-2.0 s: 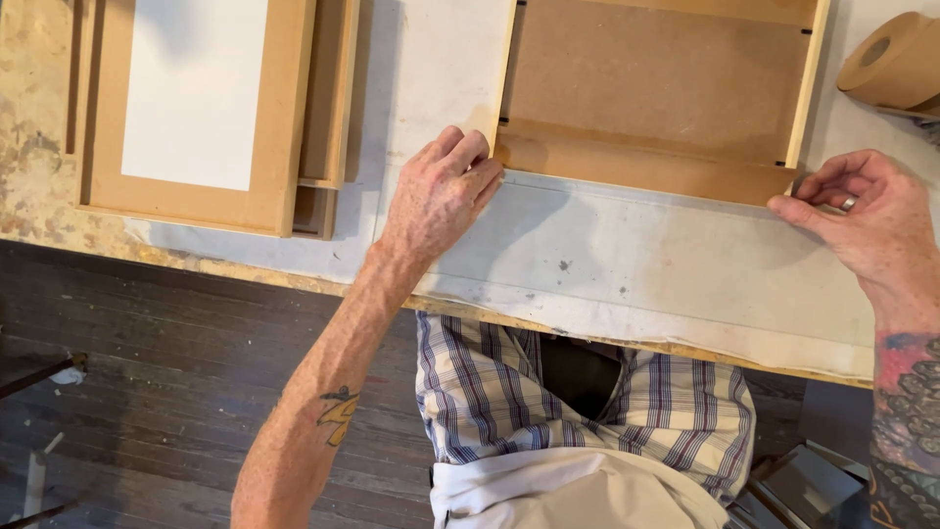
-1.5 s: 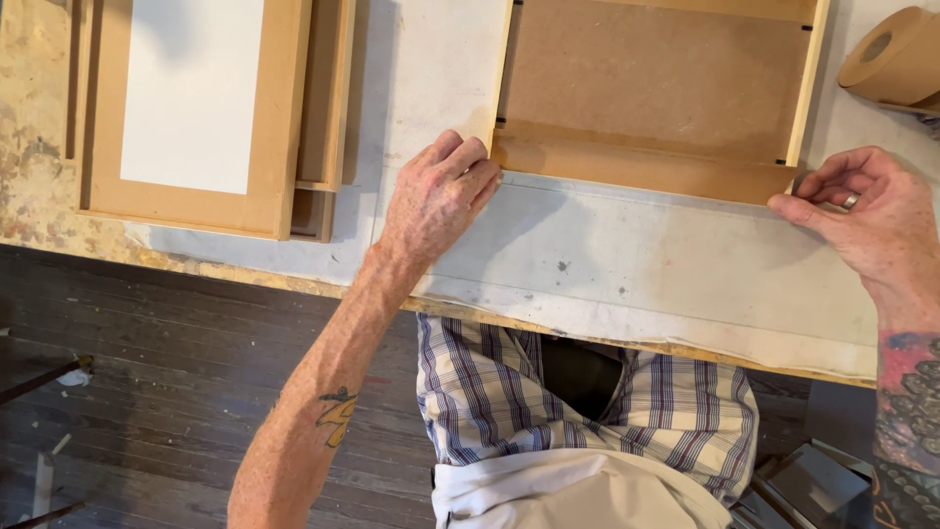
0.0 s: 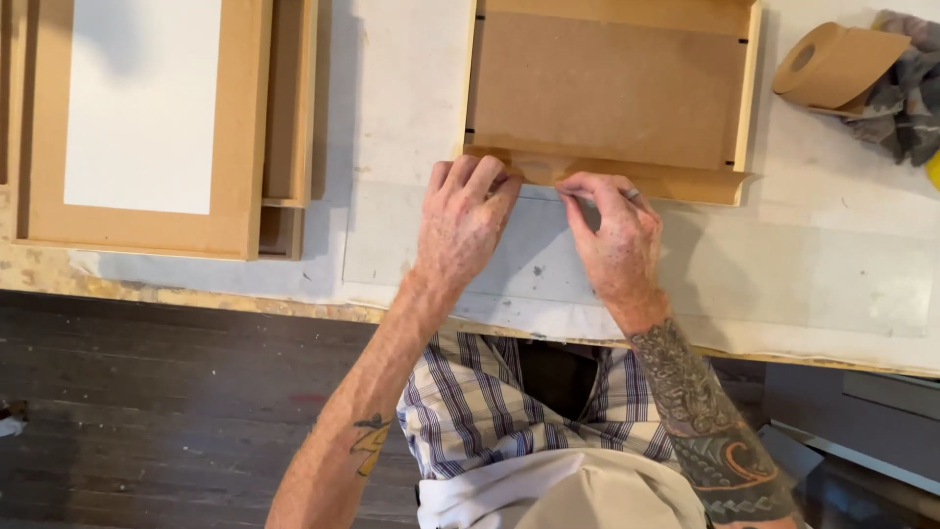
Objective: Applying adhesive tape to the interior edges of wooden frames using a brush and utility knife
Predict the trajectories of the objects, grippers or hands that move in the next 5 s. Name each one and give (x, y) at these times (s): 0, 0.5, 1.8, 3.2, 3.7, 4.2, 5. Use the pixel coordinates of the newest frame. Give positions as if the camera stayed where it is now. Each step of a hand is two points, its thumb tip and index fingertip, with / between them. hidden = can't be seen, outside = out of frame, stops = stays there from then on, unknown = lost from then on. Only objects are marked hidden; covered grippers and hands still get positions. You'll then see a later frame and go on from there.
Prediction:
left hand: (516, 181)/(510, 192) (520, 182)/(514, 194) (463, 188)/(466, 186) (459, 193)/(461, 181) (460, 194)/(456, 170) (456, 188)/(456, 177) (466, 202)/(460, 176)
right hand: (562, 193)/(564, 185) (562, 192)/(561, 187) (638, 210)/(641, 196) (704, 218)/(719, 207) (548, 203)/(553, 182) (599, 207)/(607, 191) (486, 198)/(477, 170)

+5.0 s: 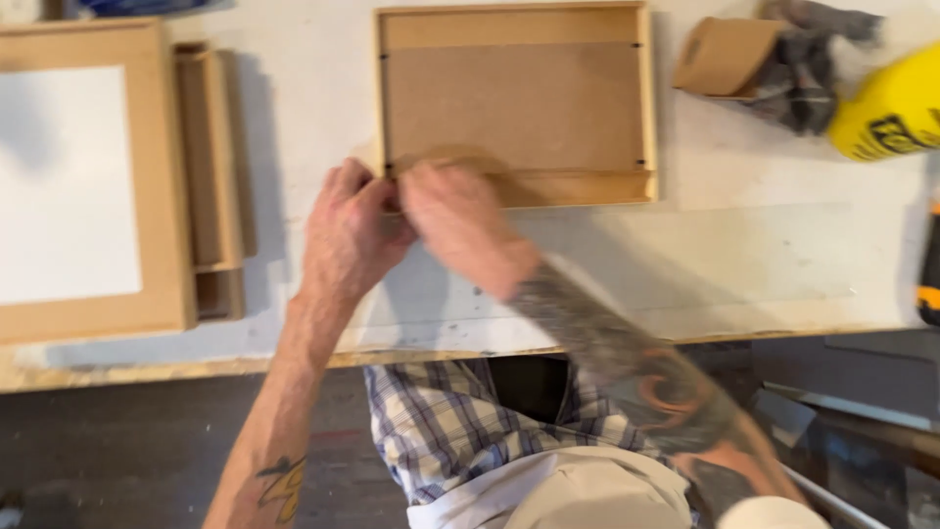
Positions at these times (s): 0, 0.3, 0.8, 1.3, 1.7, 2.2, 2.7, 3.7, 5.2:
gray sock rag: (805, 71) (805, 71) (791, 77) (509, 72) (484, 113) (413, 98) (427, 101) (655, 102) (435, 147)
left hand: (404, 227)/(392, 203) (405, 222)/(392, 208) (442, 275)/(416, 234) (503, 268)/(457, 224) (491, 264)/(435, 212) (489, 263)/(441, 213) (490, 265)/(447, 214) (483, 250)/(443, 215) (361, 222)/(362, 156)
right hand: (425, 219)/(412, 193) (592, 209)/(597, 198) (786, 25)/(796, 15) (501, 153)/(469, 165) (490, 180)/(448, 190) (404, 171)/(386, 172) (418, 189)/(412, 199) (658, 178)/(640, 187) (409, 205)/(392, 210)

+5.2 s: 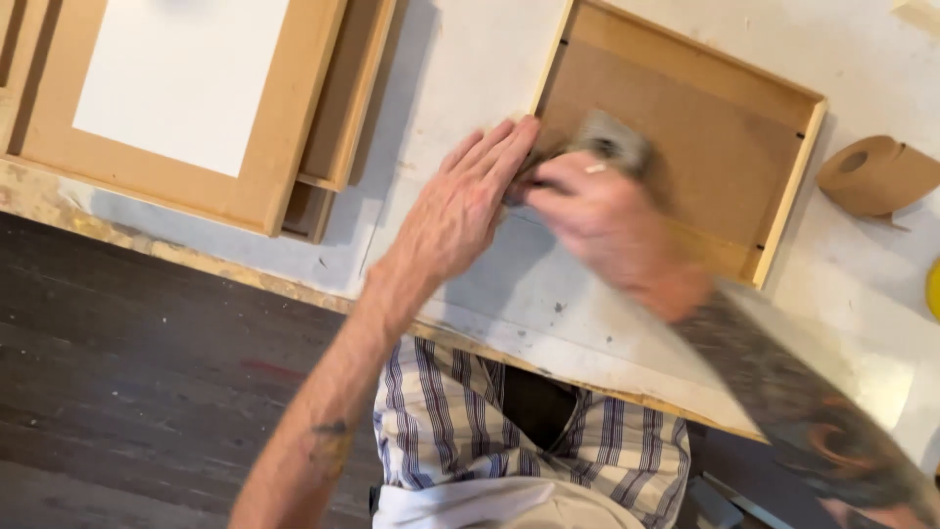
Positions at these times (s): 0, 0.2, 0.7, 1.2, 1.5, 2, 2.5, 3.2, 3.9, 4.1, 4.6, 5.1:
small wooden frame with brown backing: (673, 141) (673, 141) (673, 141) (673, 141) (673, 141) (734, 146) (718, 106) stops
roll of brown paper tape: (867, 173) (867, 173) (867, 173) (867, 173) (867, 173) (867, 173) (867, 173) (793, 273) (675, 294) (701, 269) (743, 254) (750, 254)
gray sock rag: (605, 150) (601, 164) (776, 241) (896, 299) stops
left hand: (488, 192)/(527, 128) (499, 194)/(534, 122) (485, 195)/(538, 133) (623, 283)/(618, 245) (688, 264)/(643, 233) (668, 137)/(607, 89) (797, 166)/(819, 92) (852, 295)/(858, 224) (587, 212)/(591, 199) (568, 192)/(571, 177) (592, 190)/(584, 184) (579, 199)/(583, 185)
right hand: (551, 196)/(531, 194) (542, 223)/(522, 206) (743, 289)/(709, 272) outside (717, 71)/(757, 16) (842, 190)/(892, 157) (841, 269)/(880, 232) (768, 305)/(827, 267) (664, 334)/(719, 270) (696, 312)/(743, 245) (735, 285)/(770, 227) (734, 279)/(770, 226)

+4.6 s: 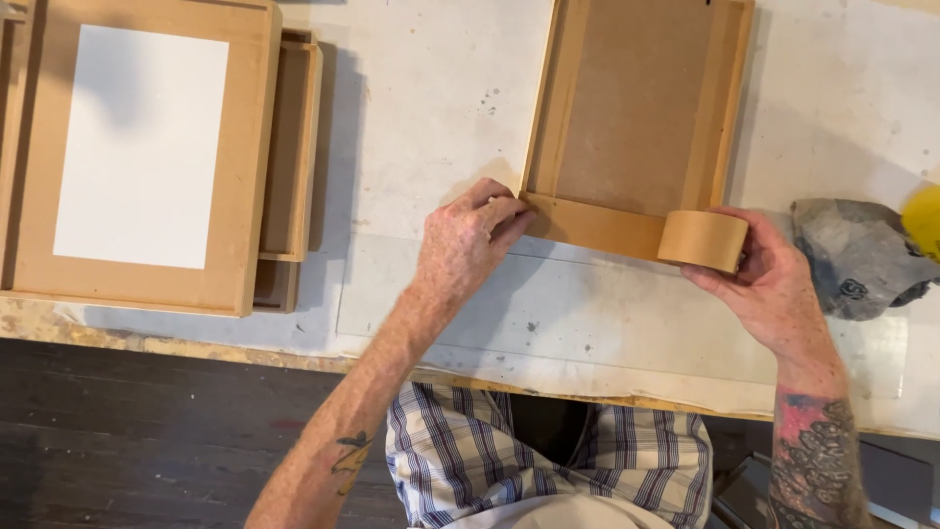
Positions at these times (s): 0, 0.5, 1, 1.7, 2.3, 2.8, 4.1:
roll of brown paper tape: (702, 241) (707, 239) (708, 235) (707, 236) (706, 233) (726, 234) (764, 244)
left hand: (531, 215)/(523, 211) (520, 227)/(520, 214) (520, 227)/(518, 211) (515, 226)/(520, 212) (519, 221)/(526, 209) (523, 225)/(529, 207) (527, 223)/(533, 210)
right hand: (690, 277)/(710, 216) (688, 271)/(710, 214) (691, 268)/(711, 206) (695, 268)/(714, 207) (697, 270)/(714, 213) (715, 270)/(737, 212) (739, 280)/(760, 222)

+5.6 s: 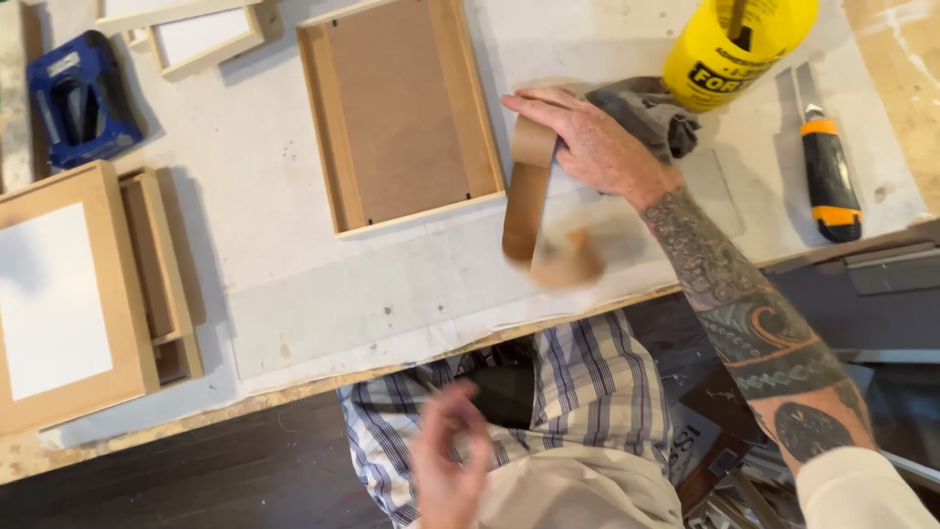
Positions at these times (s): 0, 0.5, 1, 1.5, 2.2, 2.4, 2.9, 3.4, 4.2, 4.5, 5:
roll of brown paper tape: (536, 135) (534, 136) outside stops
black and orange utility knife: (827, 169) (827, 169) (827, 169) (827, 169) (827, 169) (827, 169) (827, 169) (827, 169) (827, 169) (827, 169) (908, 152)
left hand: (487, 427)/(482, 380) (536, 222)/(510, 184) (552, 290)/(532, 224) (548, 191)/(538, 170) (548, 162)/(548, 140) (555, 173)/(562, 165) (553, 192)/(563, 189) (549, 196)/(554, 197) (558, 216)/(567, 213) (533, 226)/(547, 217) (545, 248)/(510, 191)
right hand: (575, 133)/(505, 93) (549, 174)/(519, 108) (553, 212)/(537, 182) (564, 190)/(568, 163) (564, 167)/(571, 150) (556, 168)/(570, 145) (584, 184)/(590, 185) (568, 203)/(566, 198) (580, 207)/(575, 194) (697, 198)/(705, 181) (862, 174)/(907, 130)

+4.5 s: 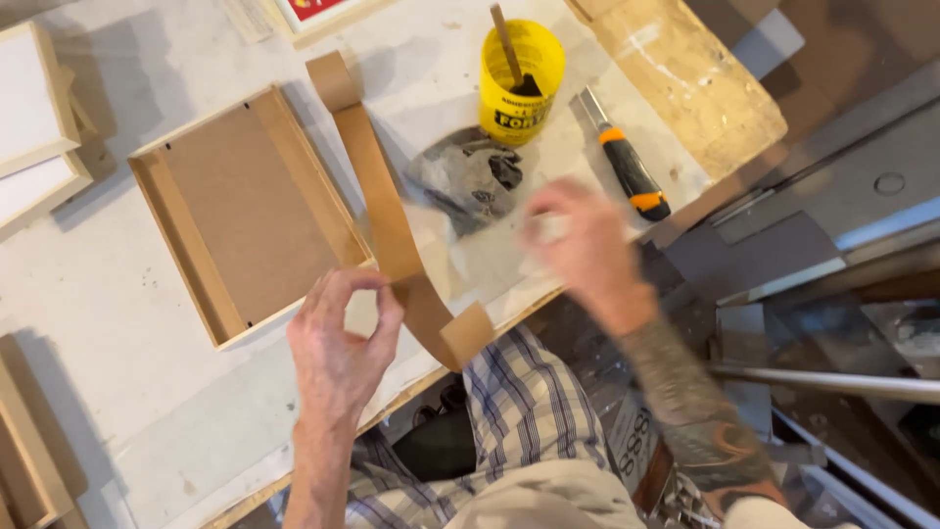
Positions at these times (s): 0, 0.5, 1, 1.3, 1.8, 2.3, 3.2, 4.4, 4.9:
black and orange utility knife: (629, 165) (667, 144) (531, 222) (479, 209) (470, 198) (480, 202) (543, 144) (607, 177) (607, 177)
short curled strip of brown paper tape: hidden hidden hidden hidden (415, 278) (403, 286) (405, 297) (405, 374) (377, 383)
left hand: (390, 290)/(396, 280) (408, 306)/(360, 265) (412, 301)/(362, 249) (415, 282)/(345, 223) (399, 256)/(387, 245) (394, 260)/(396, 246) (392, 270)/(394, 257) (364, 334)/(344, 274) (316, 386)/(337, 360)
right hand: (528, 223)/(527, 208) (645, 169)/(658, 130) (533, 238)/(501, 211) (483, 223)/(445, 192) (471, 214)/(440, 182) (481, 220)/(451, 185) (500, 179)/(498, 142) (416, 294)/(409, 278) (362, 381)/(367, 366)

